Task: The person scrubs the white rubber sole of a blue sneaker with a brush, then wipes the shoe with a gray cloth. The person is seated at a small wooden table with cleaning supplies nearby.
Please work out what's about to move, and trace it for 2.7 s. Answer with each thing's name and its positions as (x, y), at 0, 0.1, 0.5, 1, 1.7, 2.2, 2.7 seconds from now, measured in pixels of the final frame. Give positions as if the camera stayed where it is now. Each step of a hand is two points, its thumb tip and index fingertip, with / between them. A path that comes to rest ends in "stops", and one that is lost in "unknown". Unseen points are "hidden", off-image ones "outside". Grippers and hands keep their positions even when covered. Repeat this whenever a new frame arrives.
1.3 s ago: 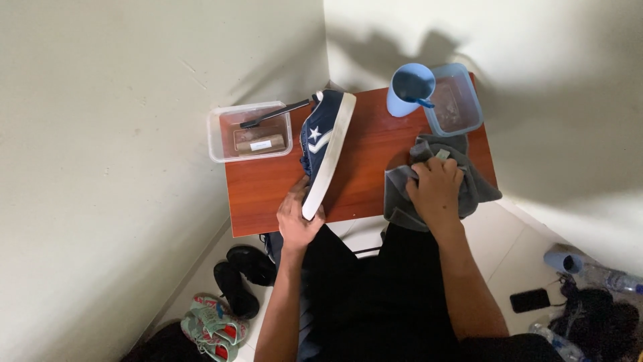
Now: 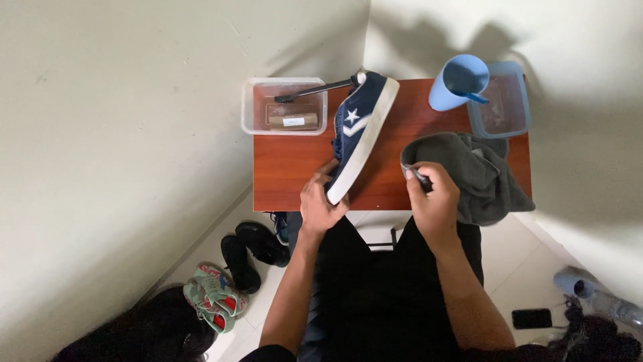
gray cloth: (468, 177) (466, 177) (445, 176) (435, 187) (445, 182) stops
right hand: (408, 170)/(413, 176) (412, 164)/(415, 169) (367, 166)/(368, 166) (327, 201)/(325, 198) (360, 150)/(359, 152) (340, 174)/(342, 176) (421, 161)/(425, 146)

